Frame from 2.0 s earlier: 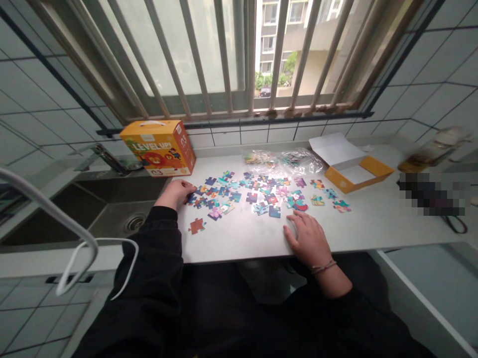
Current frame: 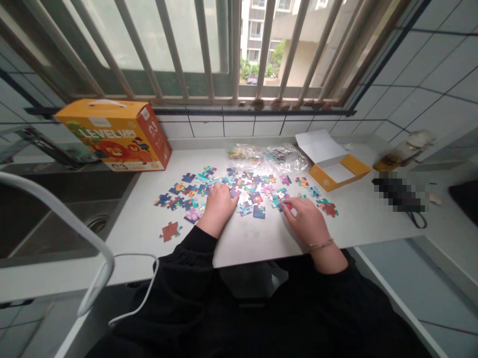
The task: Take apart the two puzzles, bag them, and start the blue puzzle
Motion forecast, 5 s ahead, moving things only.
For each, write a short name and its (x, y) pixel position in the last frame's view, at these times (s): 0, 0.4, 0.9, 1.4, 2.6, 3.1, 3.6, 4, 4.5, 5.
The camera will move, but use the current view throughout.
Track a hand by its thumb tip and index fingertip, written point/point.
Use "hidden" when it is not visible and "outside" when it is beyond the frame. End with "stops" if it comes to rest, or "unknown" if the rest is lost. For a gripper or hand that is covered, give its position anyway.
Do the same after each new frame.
purple puzzle piece with orange fish top: hidden (231, 197) (239, 230) (235, 210) (245, 218) stops
puzzle piece with orange fish and blue seaweed: hidden hidden (257, 194) (264, 194) (247, 229) (245, 232) stops
left hand: (236, 197)/(230, 193) (228, 201)/(231, 193) (244, 221)/(247, 224) (236, 205)/(240, 207) (241, 217)/(240, 215) (242, 218)/(240, 217) (241, 218)/(240, 217) (242, 224)/(240, 217) stops
right hand: (284, 206)/(283, 204) (257, 198)/(256, 191) (259, 199)/(254, 191) (261, 199)/(260, 194) (250, 230)/(252, 225) (248, 237)/(247, 231) (246, 241)/(243, 232) (248, 241)/(244, 231) (292, 209)/(294, 202) (283, 219)/(289, 214)

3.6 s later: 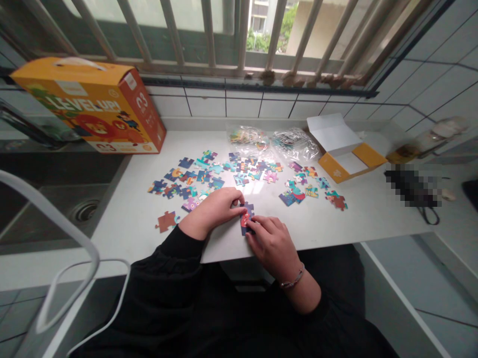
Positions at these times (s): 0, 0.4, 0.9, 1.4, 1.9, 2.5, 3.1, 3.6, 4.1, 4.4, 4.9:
red and teal corner puzzle piece: (298, 197) (298, 197) (299, 196) (292, 204) (275, 214) (266, 246) (248, 242) (247, 239) (252, 230) (252, 233) (252, 239)
right hand: (249, 234)/(245, 223) (251, 233)/(246, 223) (298, 201)/(301, 193) (288, 210)/(294, 206) (278, 230)/(274, 219) (276, 260)/(265, 255) (248, 253)/(238, 246) (241, 255)/(237, 246) (249, 241)/(244, 237) (252, 241)/(248, 239) (277, 204)/(289, 199)

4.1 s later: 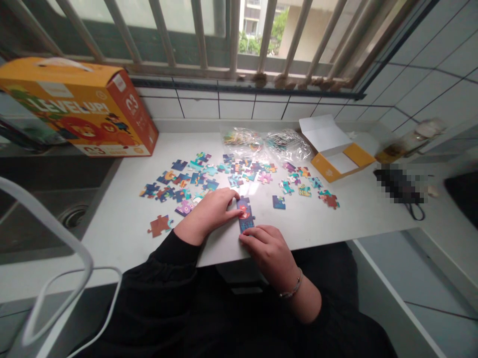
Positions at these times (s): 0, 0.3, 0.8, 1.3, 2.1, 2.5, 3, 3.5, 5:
red and teal corner puzzle piece: (247, 232) (248, 235) (247, 241) stops
dark blue corner puzzle piece: (279, 202) (279, 202) (279, 202) (285, 203) (297, 202) stops
left hand: (243, 212)/(239, 203) (243, 211)/(240, 202) (245, 215)/(241, 204) (220, 189)/(219, 189) (127, 174)/(130, 171) (145, 184)/(142, 186) (179, 193)/(176, 193) (170, 185)/(169, 188) (300, 356)/(286, 343)
right hand: (245, 243)/(239, 239) (247, 243)/(243, 241) (272, 205)/(284, 200) (287, 209)/(286, 200) (300, 208)/(296, 205) (299, 208)/(296, 205) (297, 208)/(294, 205) (296, 208)/(293, 204) (319, 209)/(328, 204)

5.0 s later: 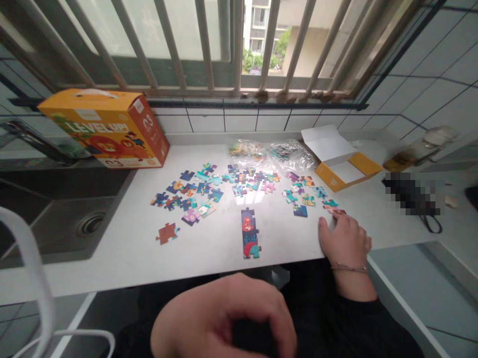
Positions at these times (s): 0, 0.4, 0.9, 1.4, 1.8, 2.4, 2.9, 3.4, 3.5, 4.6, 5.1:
left hand: outside/(282, 354) (194, 233)/(195, 222) (233, 224)/(235, 224) (317, 224)/(310, 231) (296, 208)/(291, 217) (245, 177)/(244, 183) (230, 191)/(231, 191) (233, 193)/(232, 195) (233, 193)/(232, 195) (243, 193)/(245, 194) unknown
right hand: (324, 219)/(334, 214) (324, 219)/(336, 215) (317, 219)/(320, 215) (307, 291)/(301, 301) (147, 356)/(159, 344) (181, 311)/(187, 291) (242, 173)/(233, 167) (267, 159)/(258, 157) (270, 158)/(262, 157) (333, 172)/(328, 167) (324, 175)/(317, 173)

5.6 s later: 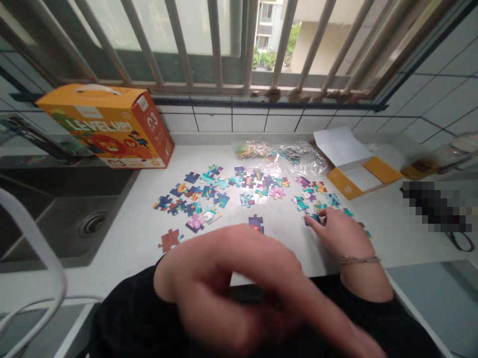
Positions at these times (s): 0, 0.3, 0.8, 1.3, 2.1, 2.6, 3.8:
navy edge puzzle piece: (192, 178) (192, 178) (192, 178) (193, 177) (258, 204) (255, 208) (256, 211)
right hand: (309, 217)/(320, 220) (305, 221)/(311, 216) (306, 220)/(309, 207) (316, 216)/(316, 208) (259, 205)/(259, 199) (258, 209)/(255, 203) (259, 213)/(256, 207)

